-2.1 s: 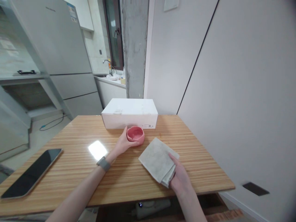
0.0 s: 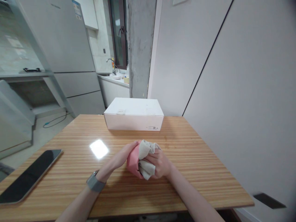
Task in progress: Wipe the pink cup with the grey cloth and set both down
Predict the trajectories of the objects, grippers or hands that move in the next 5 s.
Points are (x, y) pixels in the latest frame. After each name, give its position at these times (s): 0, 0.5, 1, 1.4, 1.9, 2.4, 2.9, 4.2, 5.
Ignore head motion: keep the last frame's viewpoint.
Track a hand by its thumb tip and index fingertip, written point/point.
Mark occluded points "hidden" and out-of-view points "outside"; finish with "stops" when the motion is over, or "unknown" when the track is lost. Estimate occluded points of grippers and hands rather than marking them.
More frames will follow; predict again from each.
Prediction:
pink cup: (135, 162) (142, 151) (145, 145) (135, 154) (145, 147) (137, 158) (141, 151) (148, 144) (145, 149)
grey cloth: (148, 158) (154, 152) (157, 146) (147, 155) (156, 150) (150, 156) (153, 154) (160, 146) (156, 151)
left hand: (139, 141)/(144, 145) (137, 138)/(142, 143) (143, 144)/(146, 138) (136, 136)/(143, 142) (140, 144)/(146, 138) (142, 141)/(147, 145) (139, 141)/(145, 143) (145, 149)/(147, 140) (143, 146)/(146, 144)
right hand: (144, 171)/(137, 164) (147, 164)/(140, 157) (151, 155)/(146, 154) (143, 166)/(136, 160) (150, 160)/(145, 158) (144, 168)/(139, 165) (147, 166)/(141, 161) (155, 153)/(150, 154) (151, 161)/(146, 158)

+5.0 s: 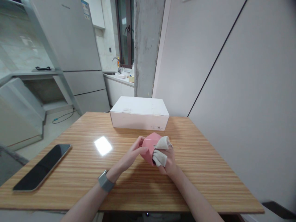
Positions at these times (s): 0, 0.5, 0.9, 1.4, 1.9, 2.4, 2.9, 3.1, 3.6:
pink cup: (150, 148) (150, 147) (147, 144) (148, 157) (148, 142) (150, 151) (151, 143) (153, 152) (150, 142)
grey cloth: (161, 151) (160, 151) (168, 137) (157, 141) (160, 137) (156, 136) (163, 136) (160, 137) (164, 137)
left hand: (148, 145)/(151, 143) (150, 145)/(152, 140) (141, 134)/(146, 136) (144, 139)/(150, 145) (143, 137)/(148, 134) (144, 139)/(150, 145) (145, 140)/(150, 140) (145, 139)/(152, 143) (146, 141)/(148, 139)
right hand: (156, 160)/(151, 157) (156, 161)/(150, 158) (172, 138)/(169, 138) (154, 142)/(150, 140) (159, 137)/(156, 132) (159, 135)/(156, 135) (162, 136)/(159, 132) stops

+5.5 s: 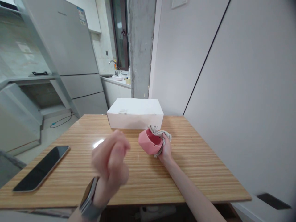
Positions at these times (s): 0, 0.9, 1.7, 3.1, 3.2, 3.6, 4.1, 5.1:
pink cup: (150, 141) (147, 139) (145, 139) (140, 135) (139, 133) (145, 140) (136, 133) (166, 138)
grey cloth: (161, 135) (160, 136) (160, 135) (146, 155) (147, 153) (157, 147) (151, 150) (192, 169)
left hand: (121, 139)/(130, 137) (142, 135)/(145, 133) (141, 134)/(144, 133) (145, 144)/(138, 124) (144, 141)/(135, 123) (149, 152)/(141, 128) (141, 140)/(131, 124) (171, 143)/(163, 131)
right hand: (162, 133)/(160, 132) (158, 134)/(156, 131) (157, 134)/(155, 131) (150, 137)/(143, 139) (151, 136)/(144, 138) (158, 134)/(150, 132) (159, 140)/(150, 139) (183, 191)/(179, 167)

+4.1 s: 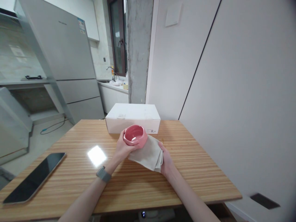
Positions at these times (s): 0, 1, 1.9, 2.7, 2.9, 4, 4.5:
pink cup: (135, 137) (163, 142) (177, 143) stops
grey cloth: (149, 154) (187, 170) (187, 171) (189, 174) stops
left hand: (140, 144)/(130, 129) (168, 146)/(160, 135) (179, 151)/(175, 133) (133, 173)/(132, 180) (133, 175)/(131, 184) stops
right hand: (157, 143)/(148, 143) (181, 193)/(176, 170) (181, 195)/(176, 170) (146, 173)/(147, 179) (146, 174)/(147, 181) stops

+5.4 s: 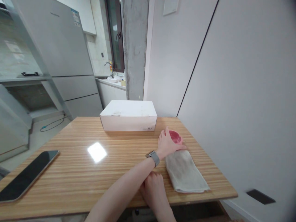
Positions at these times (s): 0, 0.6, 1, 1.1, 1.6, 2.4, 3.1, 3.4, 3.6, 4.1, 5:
pink cup: (174, 138) (130, 136) (104, 135) (103, 136) stops
grey cloth: (185, 172) (185, 172) (185, 172) (185, 172) (182, 170) (100, 179) (75, 180) stops
left hand: (187, 148)/(168, 127) (134, 143)/(123, 123) (110, 137)/(96, 126) (110, 137)/(96, 126) (117, 140)/(112, 132) (93, 175)/(95, 161) (115, 171)/(115, 171) (131, 175)/(129, 183) stops
right hand: (146, 179)/(143, 182) (142, 172)/(141, 179) (142, 174)/(142, 183) (146, 177)/(145, 185) (174, 185)/(175, 178) (159, 194)/(156, 185) (152, 174)/(153, 180) (145, 170)/(146, 179) (145, 172)/(147, 180) stops

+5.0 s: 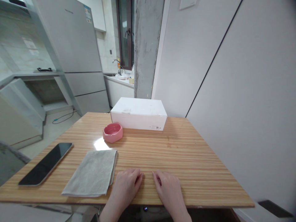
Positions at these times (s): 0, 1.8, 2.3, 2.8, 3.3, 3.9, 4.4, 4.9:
pink cup: (113, 133) (144, 137) (143, 138) (143, 138) (143, 138) (144, 138) (152, 143) (143, 150)
grey cloth: (93, 173) (93, 173) (93, 173) (103, 174) (142, 177) (181, 161) (165, 132) (152, 139)
left hand: (140, 173)/(138, 180) (149, 140)/(139, 124) (140, 154)/(132, 138) (114, 188)/(119, 171) (144, 187)/(148, 174) (149, 144)/(141, 128) (146, 137)/(146, 128) (139, 133)/(150, 135)
right hand: (155, 173)/(156, 181) (157, 173)/(157, 182) (158, 174)/(156, 182) (157, 173)/(157, 183) (168, 175)/(152, 172) (187, 154)/(183, 151) (165, 135)/(162, 133) (153, 159)/(147, 142)

